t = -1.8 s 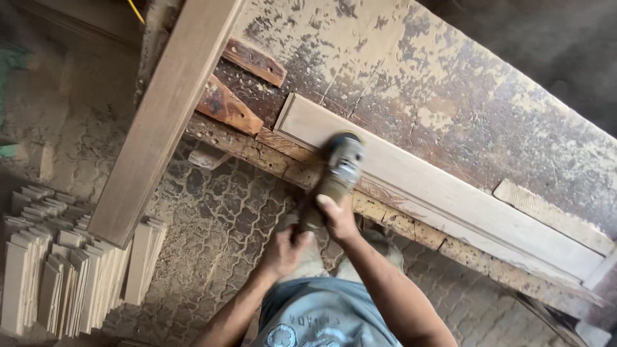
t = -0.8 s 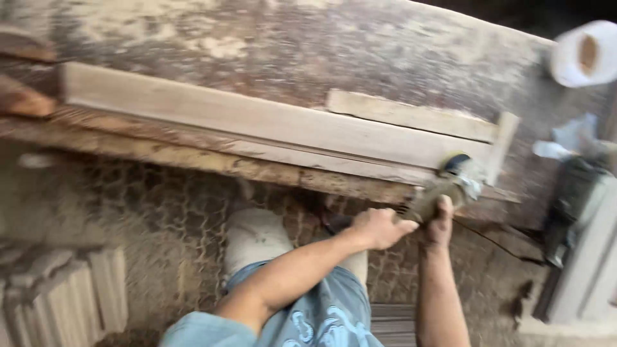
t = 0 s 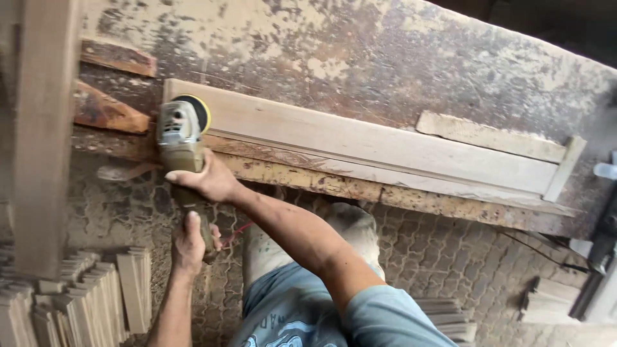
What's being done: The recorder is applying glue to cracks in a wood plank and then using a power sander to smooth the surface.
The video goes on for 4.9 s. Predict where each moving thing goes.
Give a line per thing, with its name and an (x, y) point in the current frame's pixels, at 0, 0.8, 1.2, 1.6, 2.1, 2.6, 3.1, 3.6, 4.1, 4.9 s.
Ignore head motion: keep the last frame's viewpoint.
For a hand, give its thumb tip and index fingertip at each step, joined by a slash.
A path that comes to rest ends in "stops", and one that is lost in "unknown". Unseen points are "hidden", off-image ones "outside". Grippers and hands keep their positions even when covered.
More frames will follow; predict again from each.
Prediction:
olive power sander with yellow-rimmed disc: (183, 159) (492, 208) (337, 319) (303, 326) (262, 336) (296, 332) (310, 306) stops
pale grooved wood plank: (362, 142) (362, 142) (384, 150) (363, 156) (418, 117) (407, 128) (387, 173) (380, 174) (376, 174) (372, 180)
left hand: (196, 214)/(215, 226) (482, 259)/(455, 220) (354, 335)/(331, 297) unknown
right hand: (176, 178)/(182, 167) (474, 240)/(467, 219) (400, 172)/(413, 139) (393, 187)/(408, 176) (432, 142)/(438, 141) (380, 204)/(368, 178) (367, 219)/(352, 184) (362, 219)/(346, 182) (361, 219)/(344, 184) (358, 222)/(341, 187)

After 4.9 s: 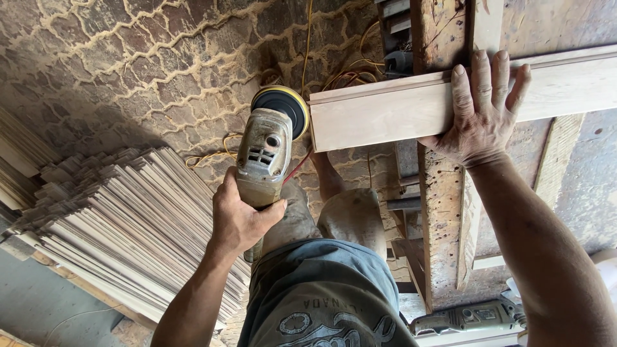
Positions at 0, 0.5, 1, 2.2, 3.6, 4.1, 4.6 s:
olive power sander with yellow-rimmed disc: (262, 162) (261, 162) (263, 158) (255, 180) hidden hidden (534, 219)
pale grooved wood plank: (477, 98) (470, 98) (470, 96) (541, 97) outside hidden hidden
left hand: (282, 203)/(256, 172) (280, 200)/(255, 167) (279, 197)/(256, 163) (263, 210)/(256, 178) (515, 242)/(547, 219) outside unknown
right hand: (413, 130)/(459, 65) (407, 128)/(453, 63) (410, 124)/(456, 59) (430, 132)/(493, 65) unknown

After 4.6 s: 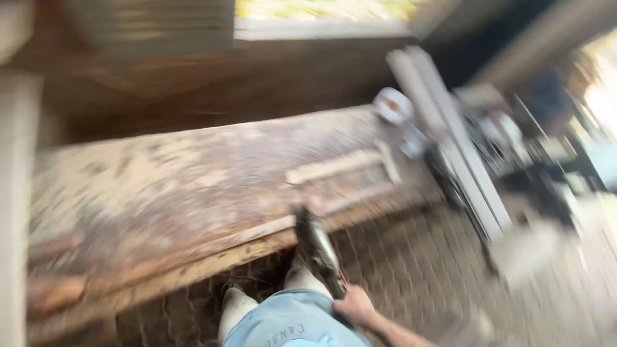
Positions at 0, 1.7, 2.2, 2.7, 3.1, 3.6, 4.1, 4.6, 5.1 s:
olive power sander with yellow-rimmed disc: (318, 246) hidden hidden (308, 316) outside outside outside (189, 346) (190, 219)
grooved wood plank with reddish streaks: (465, 149) (502, 138) (511, 147) (524, 133) (355, 194) (258, 193) (263, 205) (272, 204) (263, 193)
right hand: (336, 307)/(341, 301) (499, 181)/(516, 166) (515, 184)/(515, 193) (528, 132)/(536, 122) (332, 202)/(327, 209) (259, 230)/(254, 230) (282, 207)/(267, 191) (295, 212)/(279, 196) (257, 261)/(245, 268)

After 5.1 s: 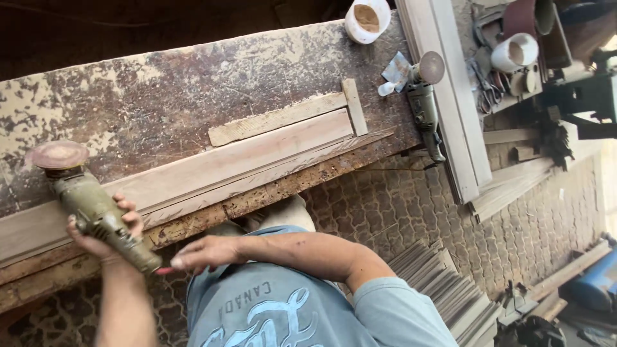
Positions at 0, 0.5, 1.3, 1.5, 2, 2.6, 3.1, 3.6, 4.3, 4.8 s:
olive power sander with yellow-rimmed disc: (94, 210) (121, 185) (56, 180) (7, 167) hidden hidden hidden hidden hidden hidden
small white glue bottle: (387, 89) (387, 89) (387, 89) (387, 89) (387, 89) (381, 155) (365, 150) (364, 146) (342, 156) (339, 156)
left hand: (78, 223)/(114, 202) (115, 221)/(154, 209) (31, 240)/(3, 248) outside (292, 190)/(292, 193) (390, 143)/(384, 138) (374, 137)/(368, 137) (375, 133)/(366, 131) (352, 141)/(340, 138) (347, 144)/(337, 142)
right hand: (179, 264)/(175, 260) (159, 255)/(174, 234) (307, 224)/(312, 207) (340, 217)/(349, 206) (390, 121)/(405, 111) (385, 149)/(380, 145) (394, 130)/(391, 117) (416, 64)/(415, 57) (390, 39)/(388, 41) (366, 125)/(365, 116)

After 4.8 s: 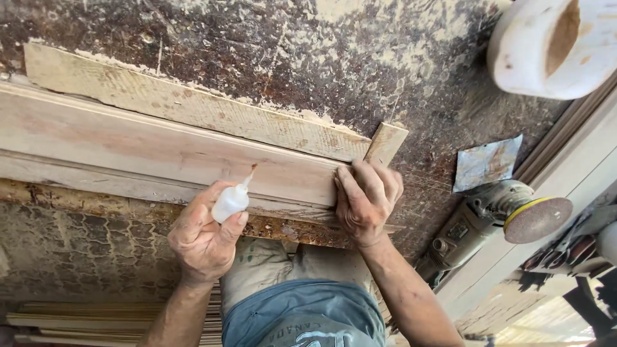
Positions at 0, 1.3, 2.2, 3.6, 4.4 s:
small white glue bottle: (231, 201) (189, 200) (324, 216) (303, 209) (232, 211)
left hand: (241, 211)/(230, 191) (204, 217)/(182, 191) (321, 225)/(306, 221) (307, 219)/(292, 219) (248, 218)/(230, 224)
right hand: (332, 182)/(341, 170) (250, 226)/(275, 174) (339, 231)/(388, 190) stops

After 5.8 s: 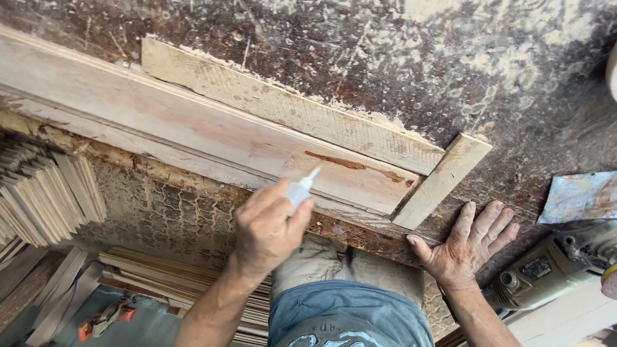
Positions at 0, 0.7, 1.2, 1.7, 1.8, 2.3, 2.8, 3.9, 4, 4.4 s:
small white glue bottle: (298, 193) (386, 214) (384, 214) (346, 202) (340, 202) (342, 192) (343, 198) (341, 194) stops
left hand: (311, 203)/(299, 213) (396, 227)/(380, 221) (393, 230)/(383, 219) (353, 216)/(347, 193) (348, 214)/(342, 196) (349, 206)/(342, 188) (352, 213)/(345, 201) (351, 209)/(340, 200) (350, 209)/(341, 195) (351, 204)/(343, 192)
right hand: (410, 238)/(472, 203) (411, 242)/(476, 210) (442, 251)/(494, 227) outside outside (473, 198)/(472, 204) (430, 196)/(455, 187) (380, 225)/(444, 195) (381, 220)/(448, 189) (370, 218)/(435, 184)

